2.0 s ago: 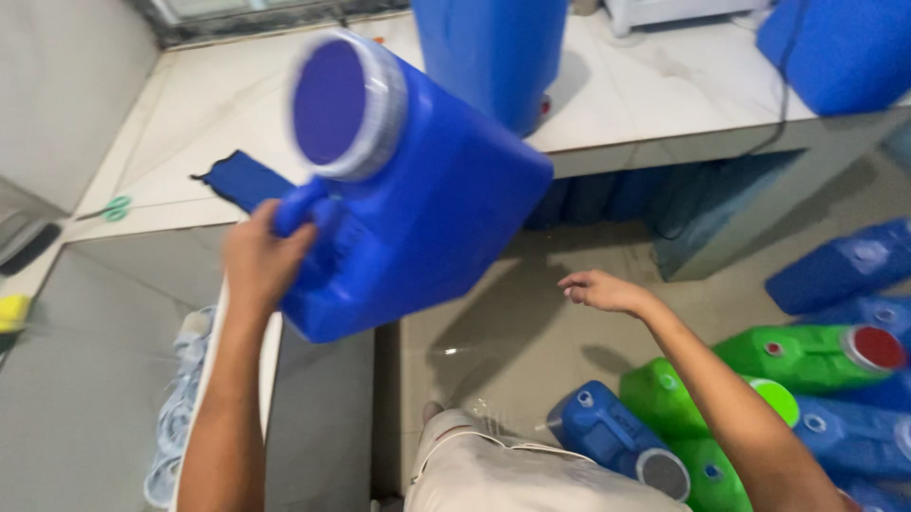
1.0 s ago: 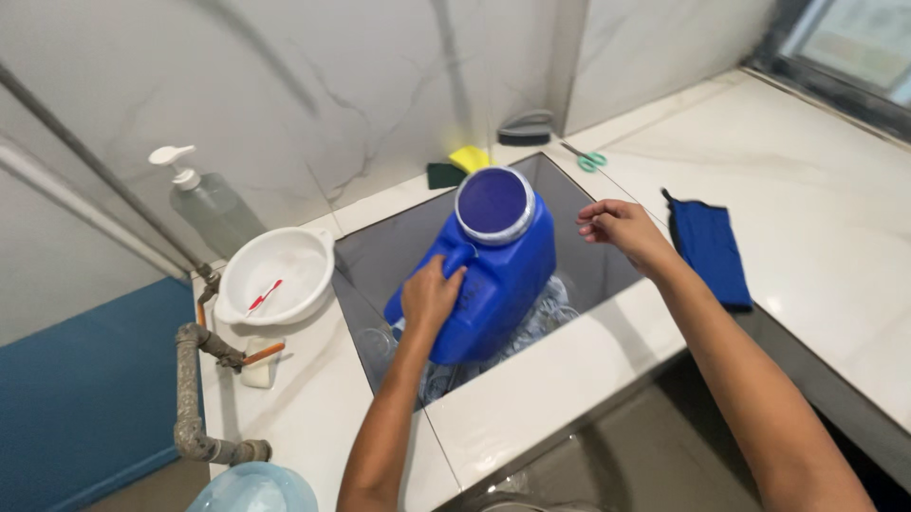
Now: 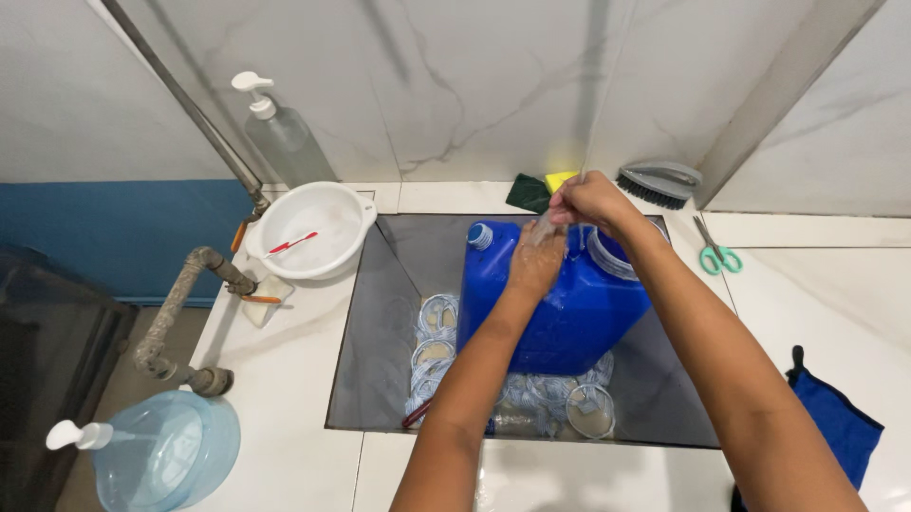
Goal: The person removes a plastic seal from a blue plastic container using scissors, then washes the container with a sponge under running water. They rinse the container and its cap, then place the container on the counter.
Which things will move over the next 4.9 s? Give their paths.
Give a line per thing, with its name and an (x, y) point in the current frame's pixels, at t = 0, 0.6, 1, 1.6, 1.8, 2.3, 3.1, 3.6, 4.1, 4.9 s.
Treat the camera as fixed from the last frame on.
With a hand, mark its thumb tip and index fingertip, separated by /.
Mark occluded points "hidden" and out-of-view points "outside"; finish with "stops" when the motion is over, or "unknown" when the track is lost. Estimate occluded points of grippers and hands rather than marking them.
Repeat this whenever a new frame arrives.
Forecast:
blue plastic jerrycan: (555, 306) (594, 354) (602, 384) (575, 391) stops
large dark blue cap: (621, 250) (703, 380) (715, 412) (690, 421) (689, 427) (683, 424) (680, 429) (673, 426) stops
small blue cap: (480, 235) (521, 367) (520, 377) (517, 395) (513, 403) (517, 400) (511, 407) (462, 356) (437, 352) (408, 360)
mint-handled scissors: (713, 249) (714, 256) (659, 302) (565, 343) (568, 345) (569, 343) (577, 351) (489, 426) (466, 414) (426, 416)
large printed plastic seal ring: (601, 259) (659, 375) (671, 405) (650, 410) (649, 413) (645, 412) stops
small printed plastic cap seal: (484, 242) (528, 371) (527, 378) (526, 390) (525, 401) (527, 392) (524, 402) (463, 346) (440, 340) (411, 349)
left hand: (568, 248)/(562, 223) (623, 389)/(612, 368) (557, 405)/(571, 384) (532, 403)/(501, 387) (506, 400)/(503, 382) (534, 408)/(504, 383) (525, 424)/(513, 382) (470, 363)/(467, 343) (443, 358)/(441, 337) (423, 367)/(421, 342)
right hand: (563, 193)/(554, 204) (711, 269)/(726, 271) (666, 307)/(659, 300) (567, 352)/(582, 348) (567, 355)/(583, 354) (567, 355)/(584, 350) (569, 351)/(578, 351) (508, 424)/(495, 457) (491, 402)/(479, 451) (450, 404)/(438, 440)

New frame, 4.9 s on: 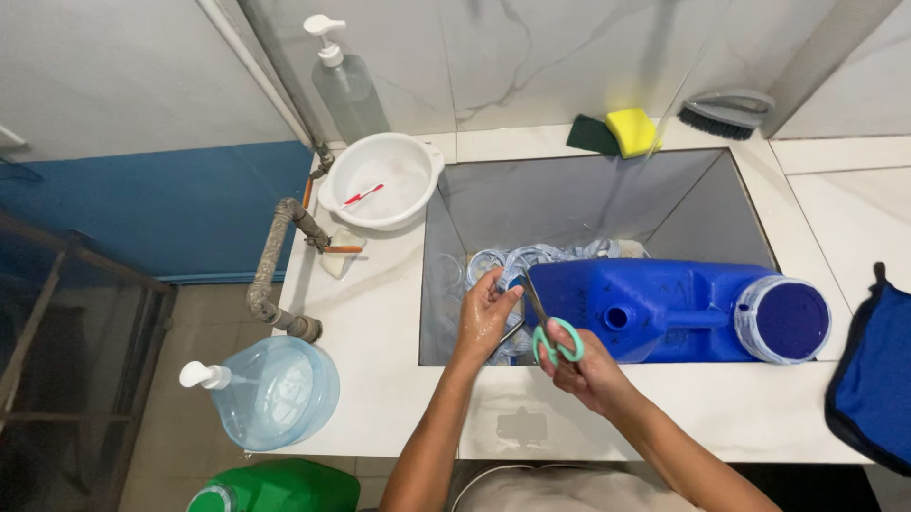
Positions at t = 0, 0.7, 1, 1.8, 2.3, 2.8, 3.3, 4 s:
blue plastic jerrycan: (660, 310) (660, 310) (660, 310) (660, 310) (590, 315) (531, 315) (542, 317) (556, 323)
large dark blue cap: (787, 319) (787, 319) (787, 319) (787, 319) (668, 320) (593, 323) (600, 365) (605, 299)
small blue cap: (512, 283) (508, 316) (522, 326) (399, 305) (383, 322) stops
mint-handled scissors: (547, 326) (527, 317) (556, 300) (778, 222) (701, 279) (619, 300) (518, 278) (634, 330)
large printed plastic seal ring: (744, 319) (744, 319) (744, 319) (744, 319) (625, 315) (584, 283) (573, 332) (577, 262)
small printed plastic cap seal: (507, 277) (513, 308) (530, 319) (733, 242) hidden hidden hidden hidden
left hand: (522, 291)/(514, 271) (515, 329)/(512, 305) (533, 334)/(524, 319) (416, 294)/(402, 297) (501, 293)/(499, 283) (571, 302)/(562, 282) (578, 348)/(544, 316) (585, 280)/(577, 258)
right hand: (560, 319)/(548, 353) (528, 330)/(536, 309) (547, 306)/(554, 295) (752, 232)/(768, 239) (688, 283)/(700, 278) (606, 294)/(612, 279) (507, 284)/(506, 290) (657, 327)/(633, 365)

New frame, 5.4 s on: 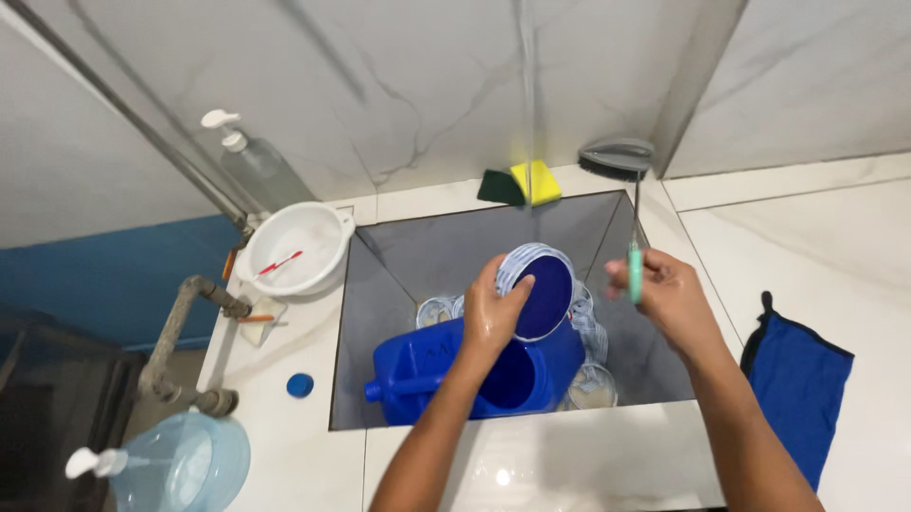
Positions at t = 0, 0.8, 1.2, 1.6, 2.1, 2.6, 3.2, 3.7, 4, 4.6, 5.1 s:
blue plastic jerrycan: (477, 370) (477, 370) (477, 370) (477, 356) (401, 336) (380, 339) (371, 340) (368, 341) (366, 344) (366, 344) (375, 344)
large dark blue cap: (538, 293) (509, 273) (276, 365) (264, 367) stops
mint-handled scissors: (635, 253) (619, 205) (639, 216) (605, 254) (596, 302) (581, 289) (551, 284) (550, 274) (540, 282) (553, 306) (555, 302)
large printed plastic seal ring: (512, 265) (573, 225) (598, 257) hidden hidden hidden hidden hidden hidden hidden hidden
printed plastic spigot seal: hidden hidden hidden hidden (529, 295) (518, 294) (507, 290) (505, 290) (505, 293) (509, 288) (512, 290)
left hand: (545, 278)/(533, 258) (486, 310)/(469, 291) (299, 383)/(293, 364) (440, 377)/(435, 352) (259, 340)/(250, 341) (245, 333)/(237, 321) (221, 339)/(216, 323) (213, 339)/(209, 328) (213, 339)/(210, 325) (207, 343)/(209, 342) (215, 344)/(215, 337)
right hand: (604, 255)/(612, 256) (606, 211)/(611, 207) (639, 215)/(648, 219) (599, 268)/(619, 270) (613, 318)/(610, 295) (604, 305)/(598, 283) (581, 275)/(580, 272) (575, 269)/(575, 264) (566, 273)/(566, 269) (571, 322)/(582, 317) (571, 319)/(581, 302)

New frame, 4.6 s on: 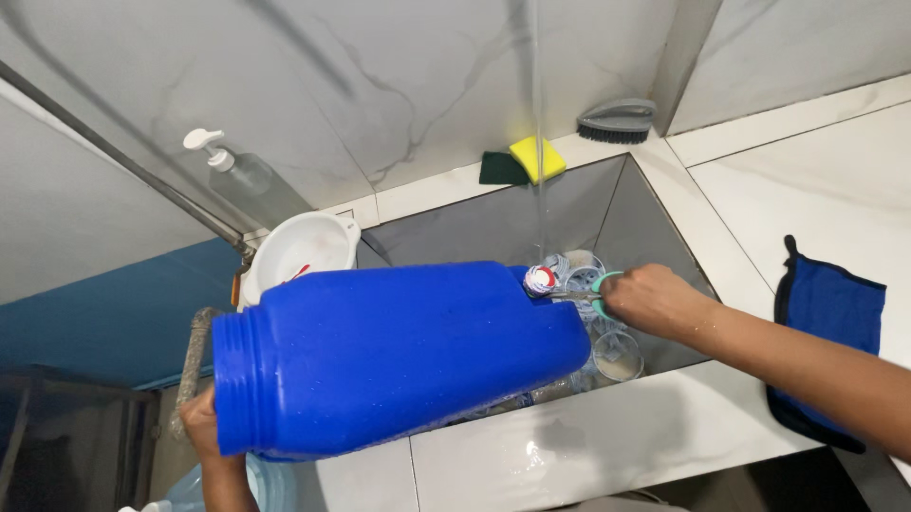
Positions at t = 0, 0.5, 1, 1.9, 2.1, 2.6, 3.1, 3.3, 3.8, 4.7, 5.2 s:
blue plastic jerrycan: (399, 356) (409, 355) (417, 353) (449, 332) (463, 352) (515, 311) (542, 283) (548, 284) (551, 285) (551, 282) (550, 275)
mint-handled scissors: (592, 294) (595, 291) (562, 256) (526, 219) (531, 223) (612, 235) (623, 230) (621, 232) (621, 234) (625, 233) (681, 192)
printed plastic spigot seal: (538, 280) (543, 283) (540, 269) (541, 252) (541, 250) (612, 267) (627, 264) (617, 263) (627, 268) hidden hidden
left hand: (240, 377)/(242, 375) (250, 377)/(249, 369) (274, 393)/(264, 376) (345, 392)/(329, 399) (348, 395)/(337, 407) (460, 307)/(445, 314) (534, 254)/(510, 259) (539, 255)/(516, 260) (539, 251)/(517, 257) stops
right hand: (614, 308)/(624, 302) (614, 306)/(621, 287) (553, 279)/(563, 260) (525, 235)/(539, 235) (534, 226)/(543, 230) (610, 241)/(621, 242) (625, 233)/(625, 239) (613, 237)/(608, 245) (614, 239)/(608, 254) (621, 237)/(616, 253) (680, 206)/(699, 202)

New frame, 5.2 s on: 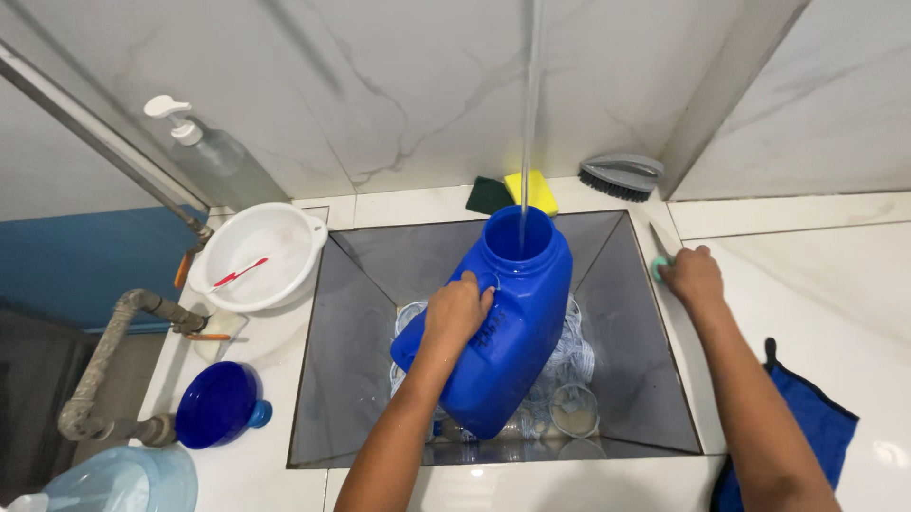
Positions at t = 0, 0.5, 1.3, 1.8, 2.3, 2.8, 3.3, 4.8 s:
blue plastic jerrycan: (495, 327) (480, 342) (436, 326) (439, 339) (449, 322) (443, 330) (439, 340) (446, 357)
yellow sponge: (531, 191) (514, 193) (261, 277) (392, 299) (402, 347) (440, 381) (441, 380) (415, 249)
left hand: (491, 291)/(470, 292) (462, 310)/(441, 316) (412, 325)/(404, 323) (409, 298)/(405, 311) (409, 298)/(402, 309) (377, 309)/(382, 325) (361, 328)/(372, 347) (431, 313)/(409, 288)
right hand: (659, 268)/(680, 268) (520, 220)/(519, 186) (290, 279)/(275, 273) (431, 285)/(425, 270) (440, 362)/(419, 343) (459, 393)/(441, 381) (456, 397)/(446, 372) (434, 265)/(438, 251)

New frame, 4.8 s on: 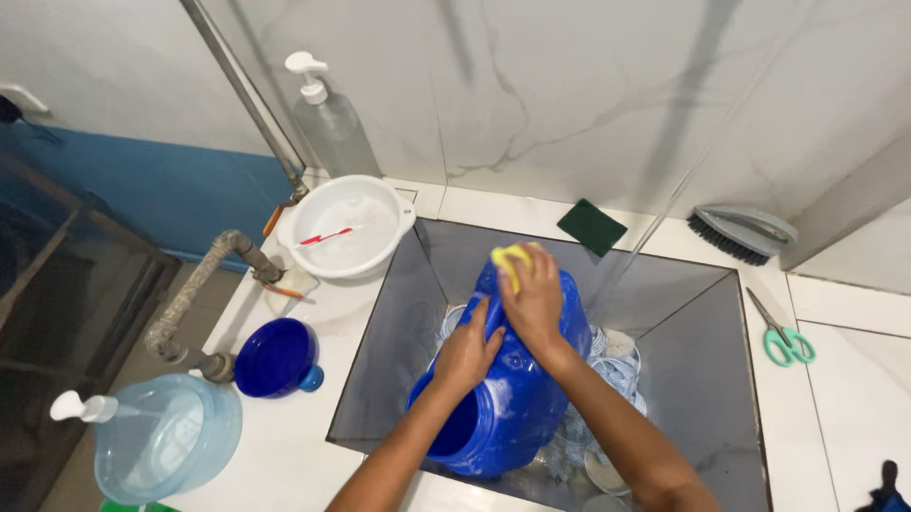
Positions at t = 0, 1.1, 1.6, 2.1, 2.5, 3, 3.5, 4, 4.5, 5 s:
blue plastic jerrycan: (505, 377) (508, 352) (507, 352) (532, 353) (575, 388) (580, 383) (575, 388) (545, 373) (522, 373) (496, 372)
yellow sponge: (510, 262) (540, 362) (546, 330) (569, 355) (654, 286) (685, 286) (667, 283) (648, 279) (571, 365) (575, 393)
left hand: (502, 328)/(485, 295) (477, 295)/(465, 284) (499, 296)/(482, 282) (538, 291)/(509, 258) (574, 339)/(541, 318) (592, 355)/(570, 346) (579, 353)/(555, 338) (555, 332)/(531, 332) (489, 334)/(474, 336) (436, 342)/(431, 355)
right hand: (517, 279)/(524, 266) (525, 381)/(534, 363) (542, 363)/(541, 336) (565, 393)/(572, 336) (680, 281)/(658, 277) (680, 293)/(696, 286) (560, 303)/(575, 298) (634, 288)/(652, 274) (572, 366)/(582, 352) (560, 384)/(571, 387)

